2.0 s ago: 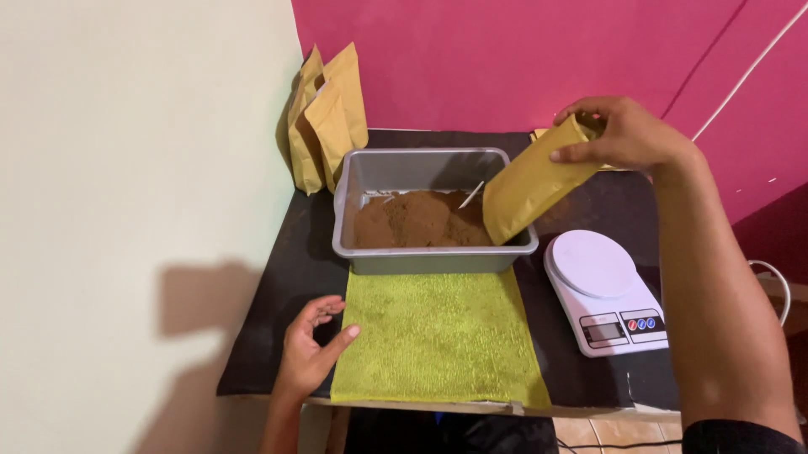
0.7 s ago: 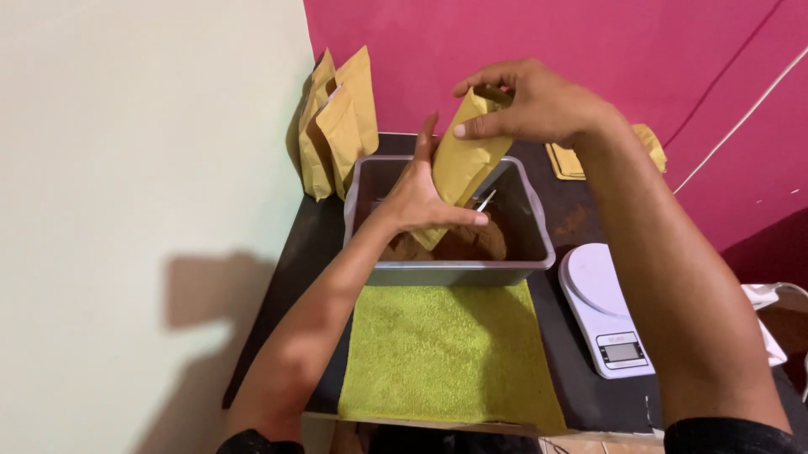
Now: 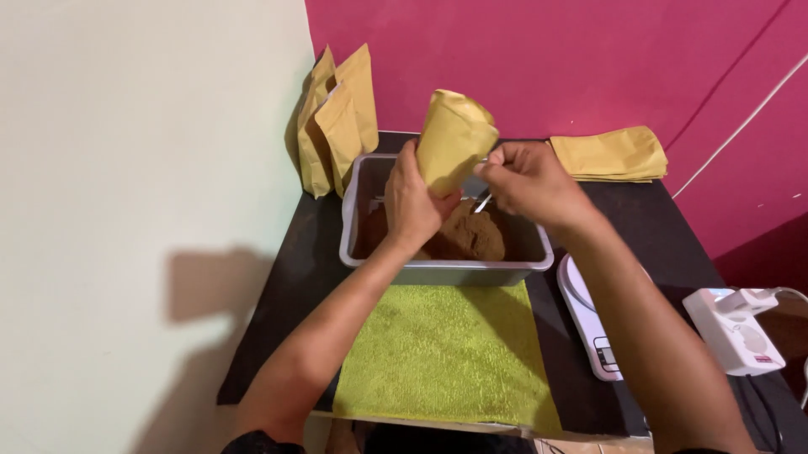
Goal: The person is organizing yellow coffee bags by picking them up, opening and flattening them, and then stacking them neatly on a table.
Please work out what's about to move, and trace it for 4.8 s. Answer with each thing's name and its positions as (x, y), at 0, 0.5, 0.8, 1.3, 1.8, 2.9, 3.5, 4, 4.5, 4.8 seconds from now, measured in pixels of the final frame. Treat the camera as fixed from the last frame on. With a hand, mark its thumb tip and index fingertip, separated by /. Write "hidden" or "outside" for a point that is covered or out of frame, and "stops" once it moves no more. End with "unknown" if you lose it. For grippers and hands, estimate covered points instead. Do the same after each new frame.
yellow coffee bag: (447, 149) (454, 163) (466, 176) (474, 310) (429, 346) (438, 347) (428, 349) stops
left hand: (461, 192)/(416, 143) (453, 200)/(435, 136) (449, 212)/(457, 139) (465, 374)/(500, 275) (523, 396)/(516, 336) (449, 362)/(431, 320) (426, 361)/(399, 316) (418, 366)/(392, 321) (419, 384)/(393, 335) (419, 430)/(394, 370)
right hand: (482, 171)/(489, 175) (493, 140)/(507, 123) (529, 153)/(534, 164) (566, 323)/(558, 333) (515, 359)/(527, 332) (460, 379)/(478, 326) (418, 371)/(439, 316) (419, 370)/(442, 317) (423, 370)/(441, 312) (422, 367)/(441, 309)

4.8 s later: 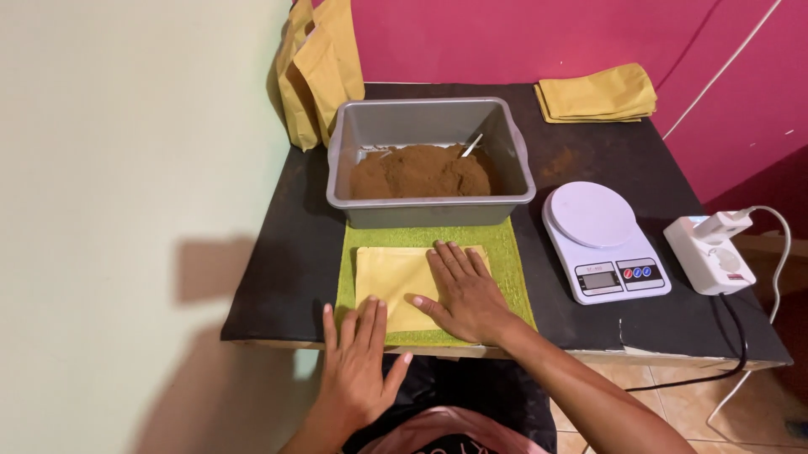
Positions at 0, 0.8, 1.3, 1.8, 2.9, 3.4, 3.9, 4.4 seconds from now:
left hand: (410, 355)/(384, 303) (402, 312)/(380, 273) (406, 357)/(380, 307) (396, 352)/(379, 306) (379, 350)/(379, 336) (374, 348)/(374, 343) stops
right hand: (412, 300)/(430, 250) (438, 331)/(448, 270) (449, 370)/(449, 281) (453, 371)/(439, 302) (390, 385)/(376, 325) (373, 378)/(370, 325) (366, 367)/(366, 310) (353, 292)/(371, 264)

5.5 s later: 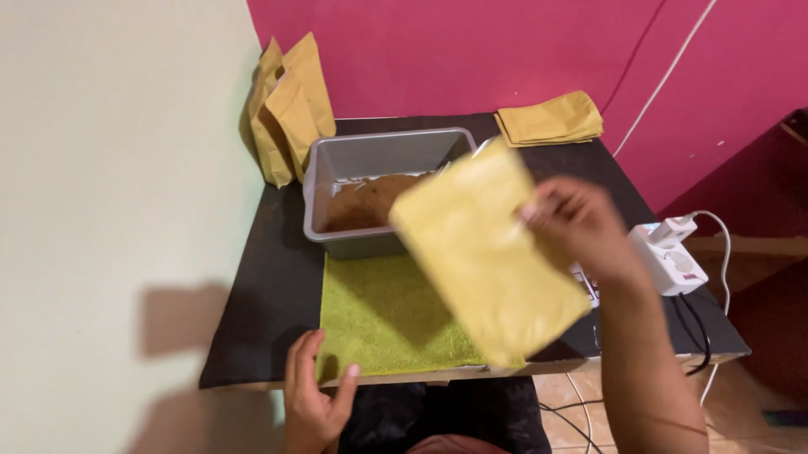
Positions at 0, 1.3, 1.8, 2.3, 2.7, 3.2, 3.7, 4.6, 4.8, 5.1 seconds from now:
yellow coffee bag: (490, 252) (564, 105) hidden hidden hidden hidden hidden hidden hidden hidden
stack of flat yellow coffee bags: (549, 122) (549, 122) (532, 118) (543, 78) (474, 128) (441, 288) (445, 302) (430, 278) (431, 286) (432, 285)
right hand: (523, 207)/(532, 208) (591, 95)/(620, 99) (537, 108)/(579, 118) (565, 84)/(579, 71) (521, 142)/(533, 111) (481, 309)/(488, 273) (492, 299)/(492, 290) (480, 306)/(489, 244) (479, 298)/(488, 248) (488, 270)/(486, 256)

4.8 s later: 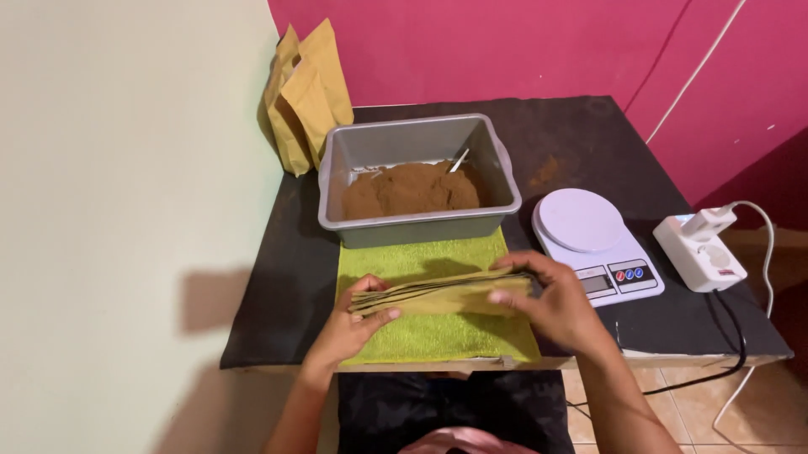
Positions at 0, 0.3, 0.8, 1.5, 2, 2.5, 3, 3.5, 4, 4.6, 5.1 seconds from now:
left hand: (398, 310)/(385, 300) (400, 312)/(386, 290) (411, 303)/(396, 289) (398, 278)/(392, 299) (420, 277)/(382, 255) (455, 293)/(430, 263) (456, 320)/(417, 261) (435, 354)/(415, 261) (432, 353)/(414, 264) (439, 321)/(416, 266) (430, 303)/(415, 266)
right hand: (489, 311)/(500, 258) (500, 281)/(499, 266) (497, 283)/(502, 268) (526, 264)/(515, 290) (493, 259)/(495, 256) (496, 269)/(501, 245) (465, 274)/(469, 253) (460, 282)/(471, 252) (457, 283)/(468, 257) stops

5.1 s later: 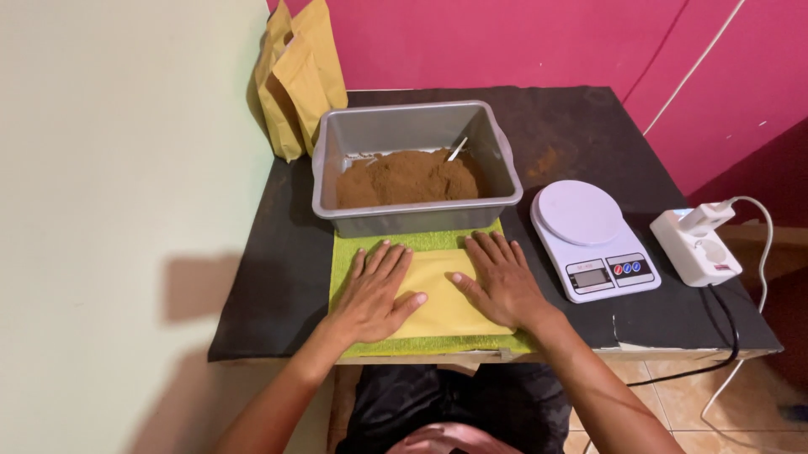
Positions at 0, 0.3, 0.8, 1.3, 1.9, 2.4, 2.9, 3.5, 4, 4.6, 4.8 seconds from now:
stack of flat yellow coffee bags: (437, 293) (442, 289) (440, 288) (443, 291) (441, 289) (441, 291) (436, 292) (440, 290) (436, 293) (450, 302) (457, 305)
left hand: (425, 293)/(409, 254) (454, 287)/(426, 248) (463, 296)/(432, 250) (435, 274)/(418, 248) (451, 300)/(419, 243) (447, 348)/(429, 256) (429, 347)/(418, 257) (409, 282)/(410, 252) (409, 298)/(396, 241) (403, 307)/(406, 277) (407, 317)/(408, 298)
right hand: (451, 277)/(466, 241) (452, 274)/(464, 240) (460, 270)/(465, 242) (462, 265)/(466, 247) (464, 265)/(468, 247) (445, 313)/(445, 261) (460, 346)/(470, 280) (467, 276)/(479, 278) (464, 289)/(460, 242) (489, 305)/(509, 263) (503, 314)/(518, 255)

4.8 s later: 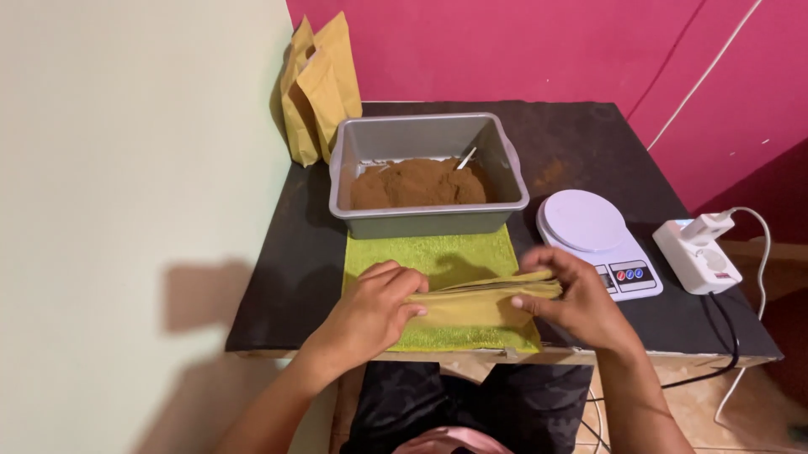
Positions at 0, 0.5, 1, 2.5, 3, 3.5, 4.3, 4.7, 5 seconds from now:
stack of flat yellow coffee bags: (470, 303) (460, 297) (379, 288) (290, 283) (290, 285) stops
left hand: (423, 312)/(424, 293) (407, 311)/(391, 294) (323, 279)/(313, 264) (265, 352)/(243, 318) (280, 359)/(268, 329) (296, 356)/(284, 329) (312, 301)/(290, 307) (327, 312)/(288, 282) (329, 312)/(295, 286)
right hand: (514, 314)/(528, 257) (500, 310)/(498, 293) (440, 317)/(433, 306) (266, 344)/(276, 327) (291, 364)/(275, 323) (272, 275)/(285, 265) (265, 259)/(292, 229) (272, 254)/(279, 220) (268, 263)/(272, 229)

